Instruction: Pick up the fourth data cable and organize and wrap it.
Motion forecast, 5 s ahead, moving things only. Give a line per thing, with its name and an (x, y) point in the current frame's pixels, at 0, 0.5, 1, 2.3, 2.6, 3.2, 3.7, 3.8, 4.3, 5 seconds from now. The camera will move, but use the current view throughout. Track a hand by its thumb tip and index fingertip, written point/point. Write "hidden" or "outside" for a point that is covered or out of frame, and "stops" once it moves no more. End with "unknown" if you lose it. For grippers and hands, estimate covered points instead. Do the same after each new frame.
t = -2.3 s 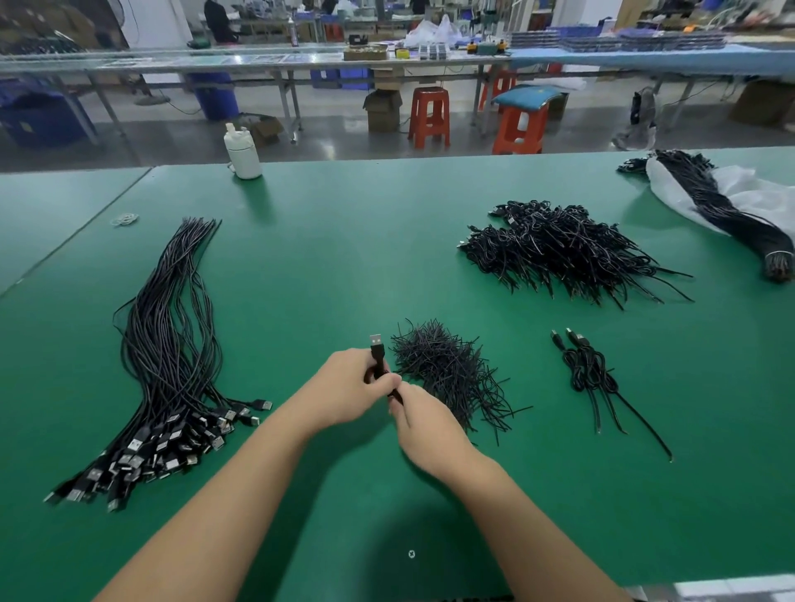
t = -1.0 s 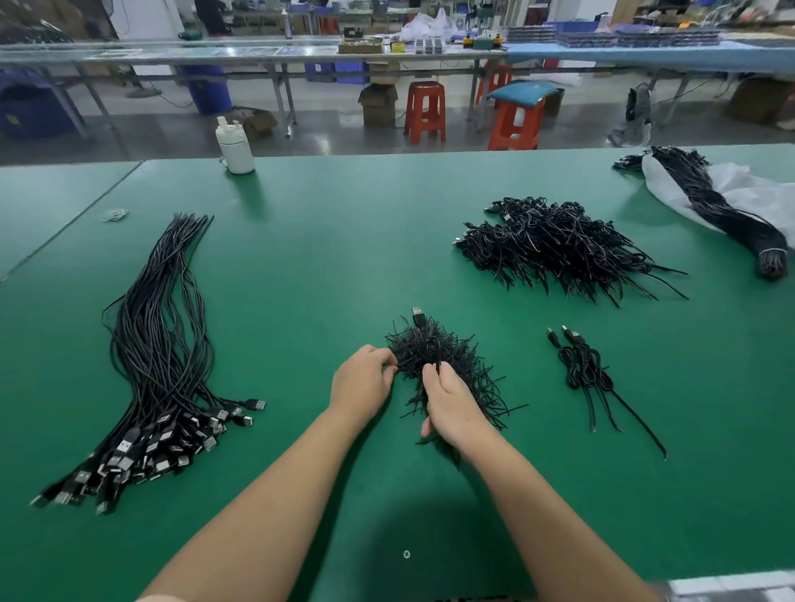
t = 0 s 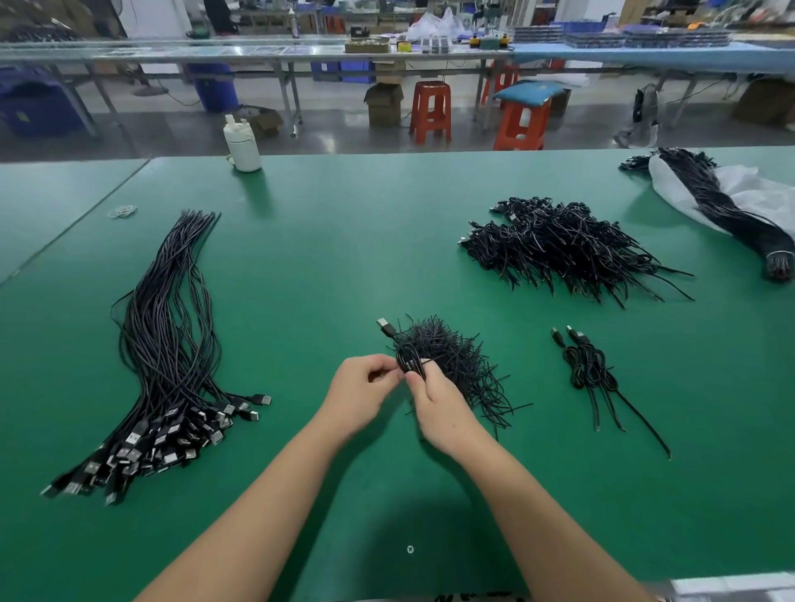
black USB data cable: (409, 357) (420, 368) (398, 368) (396, 391) (395, 397) (405, 401) (395, 363) stops
black twist tie: (405, 365) (405, 365) (404, 365) (400, 388) (395, 396) (391, 382) (390, 361) stops
left hand: (401, 372)/(407, 376) (392, 369)/(410, 374) (396, 354)/(404, 361) (394, 389)/(395, 394) (383, 395)/(389, 402) (390, 386)/(388, 383) (383, 360)/(380, 365) (385, 360)/(382, 365) (387, 360)/(383, 365) (383, 352)/(382, 359)
right hand: (409, 372)/(406, 378) (408, 372)/(412, 388) (400, 370)/(408, 394) (405, 393)/(404, 392) (409, 406)/(405, 405) (413, 390)/(393, 363) (398, 359)/(408, 339) (404, 355)/(407, 345) (402, 365)/(395, 361) (407, 361)/(393, 344)

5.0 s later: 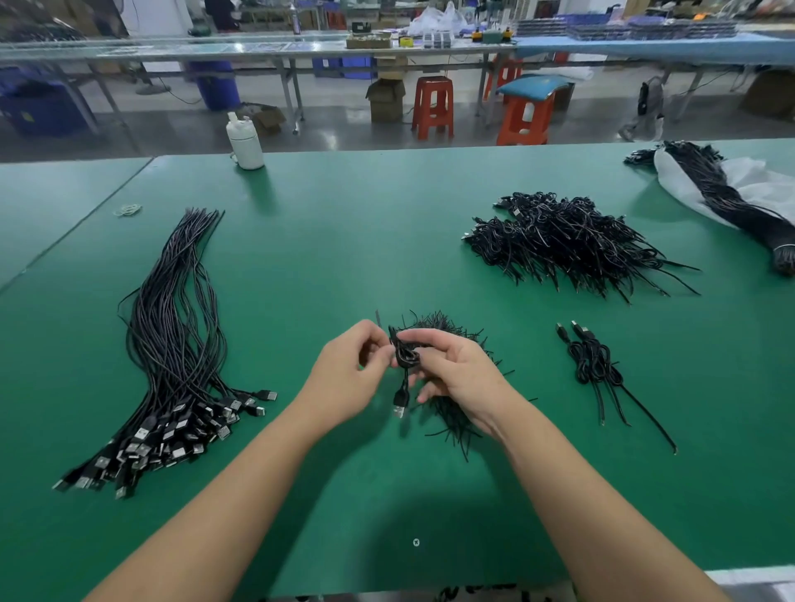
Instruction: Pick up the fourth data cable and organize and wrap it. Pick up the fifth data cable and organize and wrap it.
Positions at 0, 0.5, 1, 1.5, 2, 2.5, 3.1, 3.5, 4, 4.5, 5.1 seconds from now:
black USB data cable: (404, 356) (413, 358) (430, 375) (543, 347) (572, 350) (577, 359) stops
black USB data cable: hidden hidden hidden hidden hidden hidden (256, 397) (268, 382) (299, 355) (417, 366) (387, 395)
black twist tie: (396, 351) (408, 353) (422, 363) hidden hidden hidden hidden hidden hidden hidden hidden
left hand: (387, 347)/(387, 354) (396, 353)/(397, 359) (398, 364)/(412, 369) (361, 381)/(359, 364) (357, 386)/(359, 377) (350, 391)/(356, 385) (237, 392)/(263, 389) (266, 382)/(265, 379) (361, 369)/(356, 367) (421, 316)/(417, 323) (397, 318)/(432, 322)
right hand: (412, 357)/(398, 340) (412, 347)/(416, 375) (421, 356)/(419, 390) (537, 342)/(551, 368) (563, 358)/(593, 361) (512, 354)/(515, 372) (508, 354)/(520, 382) (509, 354)/(521, 381) (513, 351)/(522, 376) (448, 320)/(412, 334) (404, 344)/(395, 371)

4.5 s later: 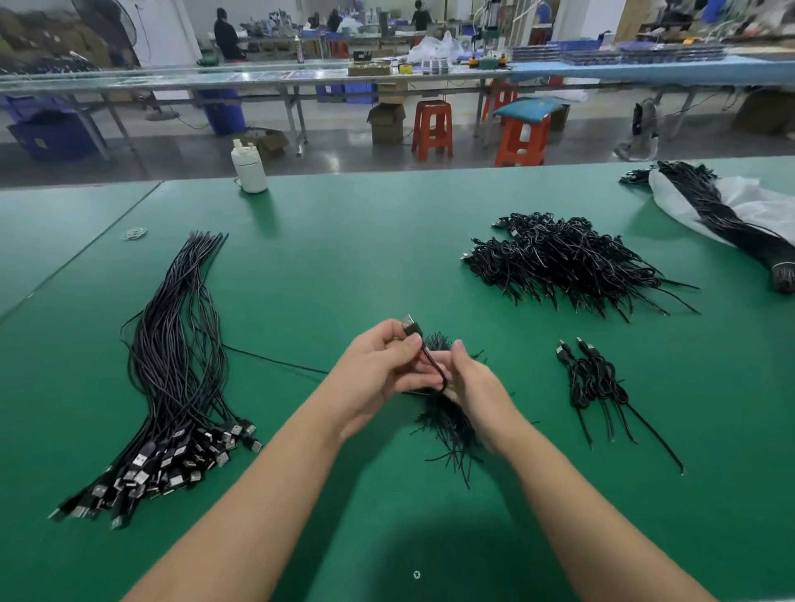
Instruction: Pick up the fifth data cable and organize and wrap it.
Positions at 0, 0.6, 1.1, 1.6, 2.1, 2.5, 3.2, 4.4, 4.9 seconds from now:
black USB data cable: (416, 391) (386, 421) (380, 389) (387, 381) (382, 385) (379, 406) (360, 370) (386, 384) (387, 397)
left hand: (419, 341)/(415, 348) (395, 343)/(430, 347) (330, 287)/(366, 296) (379, 368)/(401, 374) (361, 341)/(391, 348) (381, 398)/(387, 437) (360, 325)/(385, 333) (393, 341)/(413, 359) (406, 366)/(427, 393)
right hand: (446, 344)/(410, 358) (402, 369)/(393, 396) (396, 392)/(399, 422) (398, 383)/(397, 409) (399, 399)/(402, 425) (412, 382)/(414, 407) (393, 387)/(399, 416) (374, 413)/(372, 378) (379, 422)/(391, 369)

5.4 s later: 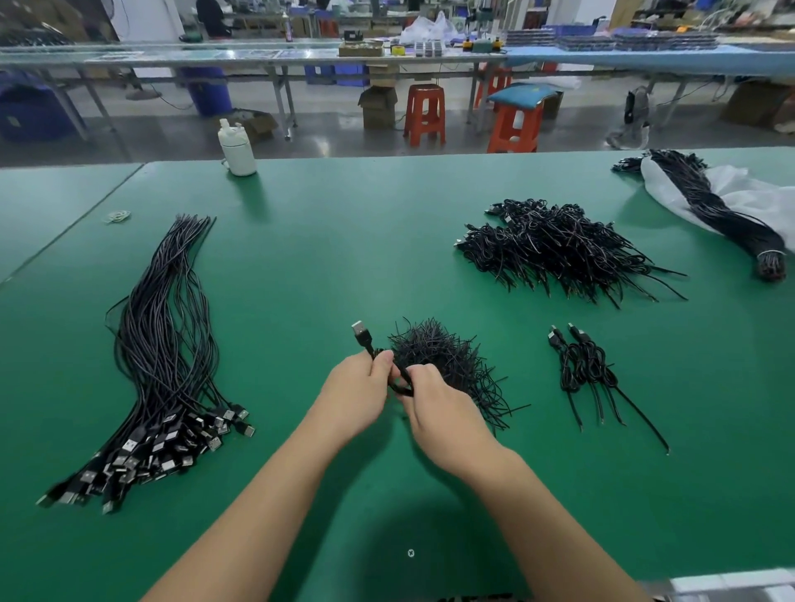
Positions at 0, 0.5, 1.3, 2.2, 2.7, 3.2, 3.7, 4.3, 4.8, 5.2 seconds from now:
black USB data cable: (400, 377) (390, 385) (402, 363) (465, 353) (411, 367) (421, 367) (429, 385) (410, 388) (402, 400) (402, 397)
black twist tie: hidden hidden hidden (402, 397) (398, 365) (417, 372) (424, 375) (418, 380) (415, 390) (413, 388)
left hand: (384, 349)/(395, 382) (399, 364)/(382, 381) (416, 356)/(399, 370) (396, 398)/(398, 400) (395, 367)/(397, 377) (408, 376)/(414, 377) (412, 370)/(419, 373) (410, 376)/(415, 384) (410, 389)/(416, 392) (415, 364)/(414, 392)
right hand: (399, 391)/(404, 382) (396, 397)/(405, 408) (412, 381)/(405, 393) (467, 363)/(468, 389) (415, 379)/(417, 400) (428, 375)/(430, 396) (426, 378)/(420, 398) (415, 389)/(424, 394) (413, 397)/(424, 405) (414, 395)/(424, 399)

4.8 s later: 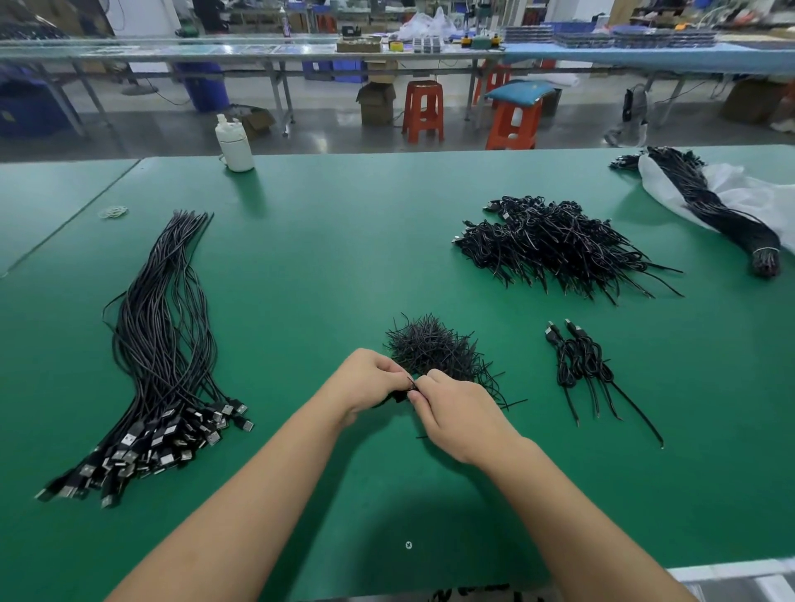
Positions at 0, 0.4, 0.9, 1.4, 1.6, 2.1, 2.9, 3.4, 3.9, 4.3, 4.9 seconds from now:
black USB data cable: (400, 395) (400, 391) (399, 402) (401, 385) (407, 385) (412, 364) (421, 360) (420, 354) (421, 365) (418, 353) (426, 367)
black twist tie: (412, 385) (411, 382) (409, 392) (403, 377) (404, 374) (408, 361) (411, 352) (415, 349) (413, 350) (414, 351) (422, 351)
left hand: (407, 384)/(414, 387) (413, 359)/(412, 387) (404, 392)/(406, 398) (397, 379)/(397, 383) (403, 378)/(401, 375) (405, 367)/(405, 367) (405, 354)/(402, 358) (411, 352)/(403, 360) (405, 351)/(403, 356) (407, 351)/(400, 357) (387, 368)/(410, 359)
right hand: (411, 391)/(422, 399) (411, 390)/(422, 393) (407, 395)/(417, 395) (425, 378)/(412, 364) (425, 375)/(408, 362) (421, 364)/(409, 346) (426, 359)/(410, 354) (420, 348)/(414, 351) (424, 357)/(411, 350) (419, 356)/(413, 353) (421, 350)/(409, 351)

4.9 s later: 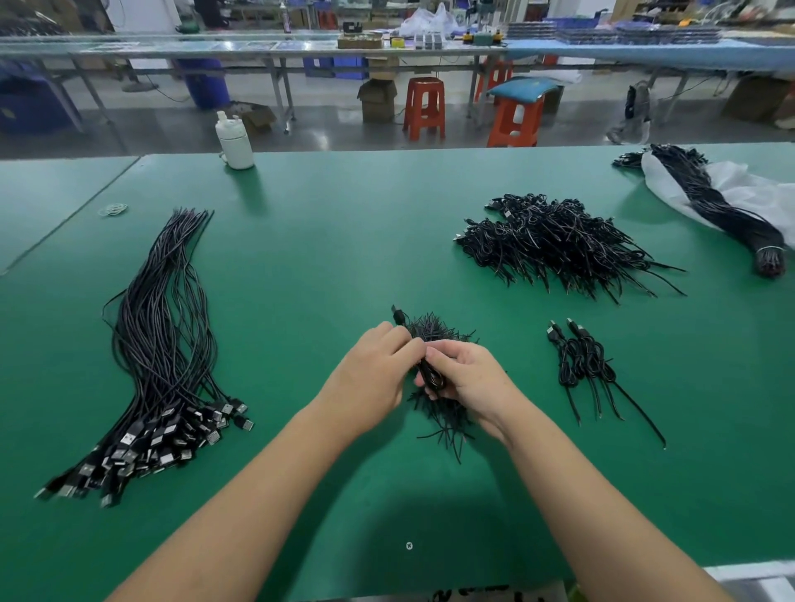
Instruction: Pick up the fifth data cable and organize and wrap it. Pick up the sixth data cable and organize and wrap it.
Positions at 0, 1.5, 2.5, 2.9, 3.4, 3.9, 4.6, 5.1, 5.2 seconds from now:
black USB data cable: (427, 367) (559, 358) stops
black USB data cable: hidden hidden (179, 350) (296, 320) (313, 336) (311, 367) (301, 385) (342, 435) (344, 441)
left hand: (388, 367)/(411, 359) (336, 386)/(339, 378) (190, 379)/(187, 383) (312, 360)/(325, 346) (385, 338)/(391, 329) (404, 356)/(405, 363) (398, 365)/(406, 406) (327, 303)/(367, 292) (329, 307)/(372, 297)
right hand: (422, 350)/(410, 351) (508, 352)/(512, 349) (495, 363)/(502, 378) (495, 365)/(501, 371) (384, 367)/(390, 337) (406, 332)/(394, 336) (388, 331)/(364, 332) (356, 353)/(337, 375) (348, 353)/(331, 373)

